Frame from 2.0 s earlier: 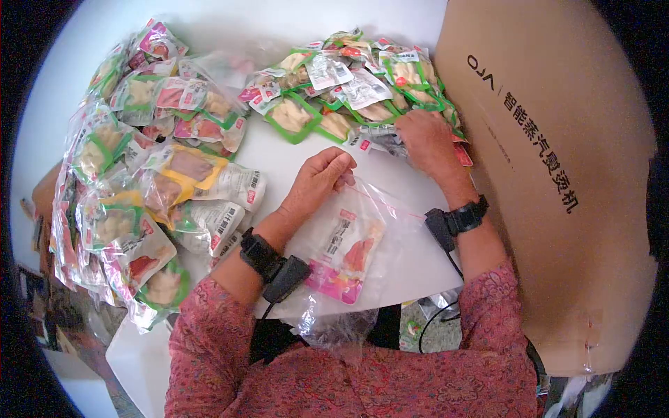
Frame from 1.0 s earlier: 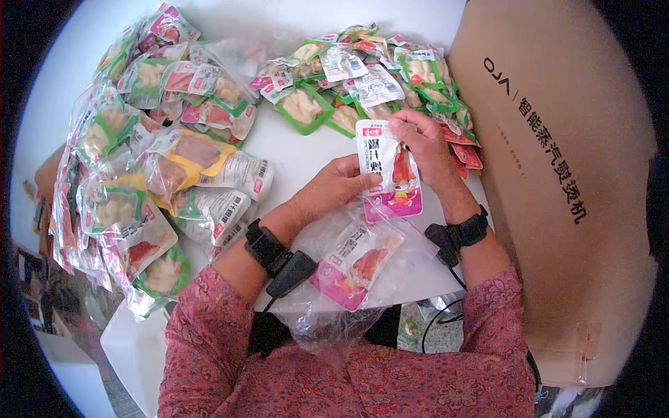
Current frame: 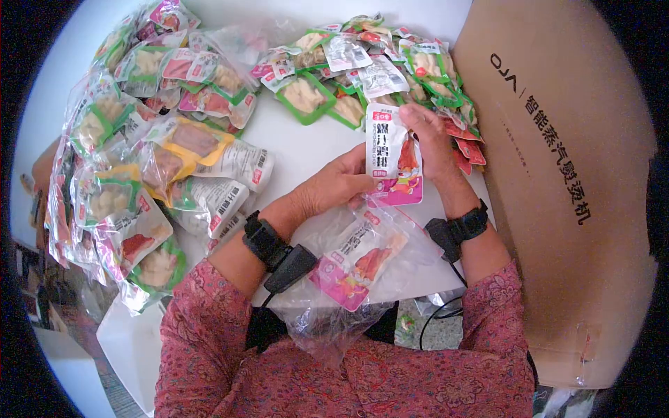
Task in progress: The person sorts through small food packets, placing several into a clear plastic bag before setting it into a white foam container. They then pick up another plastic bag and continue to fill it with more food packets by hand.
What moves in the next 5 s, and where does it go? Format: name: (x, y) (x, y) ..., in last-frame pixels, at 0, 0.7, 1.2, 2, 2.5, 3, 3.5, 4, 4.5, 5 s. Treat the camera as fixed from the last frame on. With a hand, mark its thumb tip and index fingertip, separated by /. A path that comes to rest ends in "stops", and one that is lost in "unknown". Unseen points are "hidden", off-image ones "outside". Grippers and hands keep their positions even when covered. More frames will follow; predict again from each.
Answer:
pink and white snack packet: (394, 155) (397, 150) (398, 150) (396, 150) (396, 149) (396, 150) (396, 151) (396, 151) (395, 151) (391, 141)
left hand: (381, 184)/(390, 152) (386, 183)/(395, 157) (383, 177)/(393, 178) stops
right hand: (404, 110)/(397, 115) (417, 103)/(406, 104) (419, 104)/(407, 105) (418, 103)/(406, 104) (416, 105)/(405, 104) (414, 105)/(404, 105) (414, 106)/(403, 107) (414, 105)/(403, 107) (414, 106)/(402, 107) (412, 109)/(406, 111)

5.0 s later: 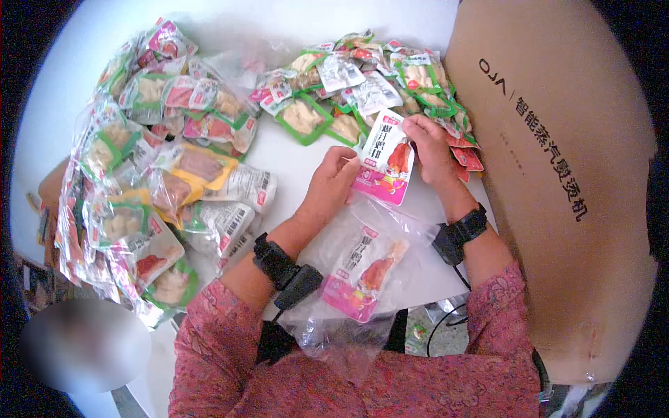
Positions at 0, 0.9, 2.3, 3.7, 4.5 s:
clear plastic zip bag: (358, 280) (348, 266) (355, 286) (351, 281) (352, 282)
pink and white snack packet: (386, 157) (350, 239) (349, 262) stops
pink and white snack packet: hidden (419, 164) (379, 154) (376, 140) (376, 144)
left hand: (357, 161)/(356, 158) (363, 169)/(361, 166) (379, 180)/(382, 175) (362, 165)/(368, 161) (357, 157)/(363, 159)
right hand: (405, 123)/(399, 126) (359, 186)/(356, 163) (396, 123)/(382, 124) (417, 118)/(408, 112) (422, 112)/(404, 114)

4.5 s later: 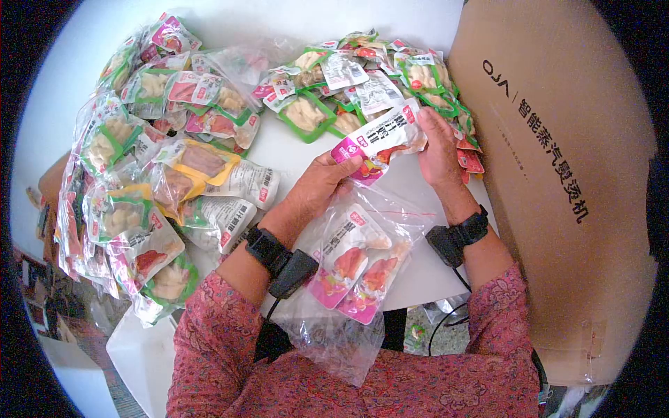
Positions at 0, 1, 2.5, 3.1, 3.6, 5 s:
clear plastic zip bag: (353, 280) (354, 277) (357, 263) (362, 271) (360, 281) (354, 279)
pink and white snack packet: (380, 142) (379, 134) (341, 250) stops
red snack packet: (466, 144) (466, 144) (433, 139) (428, 117) (376, 144) (390, 130)
left hand: (360, 155)/(367, 157) (363, 158)/(368, 134) (361, 173)/(356, 172) (365, 162)/(368, 160) (368, 162)/(375, 158) (359, 157)/(368, 159)
right hand: (426, 112)/(408, 114) (411, 116)/(405, 114) (427, 131)/(427, 120) (429, 110)/(431, 99) (394, 127)/(388, 118) (410, 119)/(399, 118)

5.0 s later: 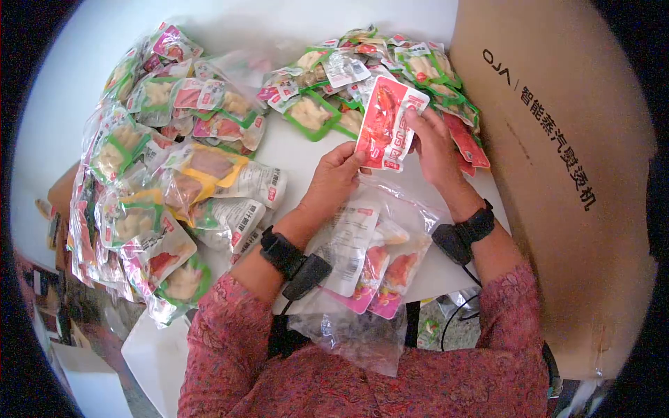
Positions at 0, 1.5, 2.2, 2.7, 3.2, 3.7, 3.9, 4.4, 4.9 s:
clear plastic zip bag: (364, 274) (369, 248) (369, 257) (369, 267) stops
pink and white snack packet: (348, 249) (344, 224) stops
red snack packet: (390, 124) (361, 271) (358, 279) stops
green-edged snack packet: (454, 104) (454, 104) (441, 108) (383, 141) (358, 128) (383, 126) (378, 129) (377, 134) (381, 136)
left hand: (363, 152)/(373, 154) (360, 154)/(351, 157) (368, 154)/(371, 162) (374, 158)/(379, 157) (362, 146)/(354, 123) (366, 152)/(367, 145) (368, 155)/(370, 156) stops
right hand: (412, 112)/(401, 112) (386, 168)/(384, 175) (437, 104)/(444, 96) (412, 109)/(403, 106) (397, 118)/(387, 124) (403, 117)/(392, 110) (399, 119)/(386, 116) (407, 113)/(397, 115) (406, 114)/(401, 110)

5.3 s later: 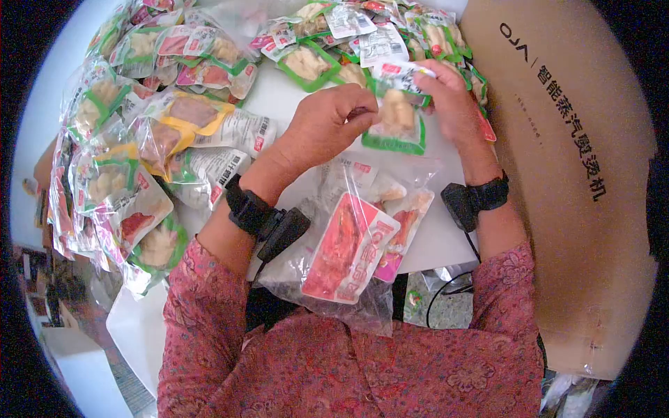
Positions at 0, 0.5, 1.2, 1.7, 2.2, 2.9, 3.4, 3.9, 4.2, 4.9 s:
clear plastic zip bag: (350, 230) (351, 227) (361, 199) (357, 214) (357, 220) (357, 217) (361, 222) (362, 223) (363, 222) (354, 219)
red snack packet: (349, 249) (332, 286) (349, 298) (349, 298) (349, 298) (349, 298) (349, 298) (349, 298) (349, 298) (348, 307)
green-edged snack packet: (398, 109) (336, 220) (348, 245) (348, 245) (348, 245) (348, 245) (348, 245) (348, 245) (348, 245) (348, 257)
red snack packet: (487, 127) (487, 127) (463, 121) (438, 97) (357, 78) (343, 65) (392, 77) (392, 81) (395, 77) (410, 85)
left hand: (376, 120)/(370, 114) (372, 113)/(365, 115) (356, 99)/(351, 98) (373, 100)/(376, 101) (351, 86)/(358, 93) (324, 71)/(342, 74) (367, 101)/(364, 98) (367, 109)/(370, 101) (363, 96)/(371, 100) (366, 119)/(362, 119)
right hand: (416, 77)/(409, 70) (370, 164)/(360, 162) (461, 108)/(468, 101) (455, 88)/(446, 78) (382, 91)/(376, 80) (391, 84)/(377, 76) (433, 61)/(425, 70) (422, 68)/(415, 67) (419, 70)/(413, 64) (442, 62)/(435, 57)

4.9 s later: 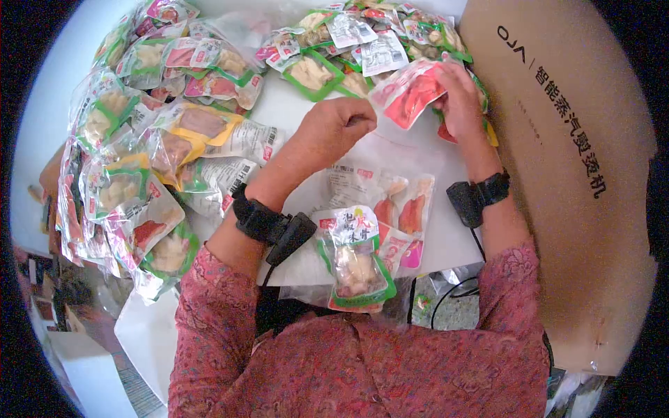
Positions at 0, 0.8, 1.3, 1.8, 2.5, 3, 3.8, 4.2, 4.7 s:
clear plastic zip bag: (361, 225) (368, 220) (373, 211) (371, 208) (371, 219) (372, 220) (377, 224) stops
red snack packet: (355, 306) (388, 247) (400, 233) stops
green-edged snack packet: (355, 259) (356, 265) (369, 267) stops
red snack packet: (410, 94) (354, 193) (348, 185) stops
green-edged snack packet: (452, 90) (452, 90) (448, 82) (439, 71) (368, 93) (370, 94) (375, 101) (388, 113) (388, 113)
left hand: (370, 128)/(366, 127) (362, 103)/(359, 106) (363, 105)/(362, 107) (359, 97)/(366, 100) (352, 90)/(356, 105) (355, 92)/(358, 102) (374, 119)/(377, 109) (382, 137)/(393, 117) (383, 139)/(392, 120)
right hand: (442, 69)/(434, 64) (384, 133)/(378, 137) (434, 106)/(443, 72) (434, 82)/(438, 56) (390, 92)/(379, 87) (391, 96)/(380, 89) (404, 83)/(407, 68) (410, 79)/(397, 78) (409, 81)/(396, 78)

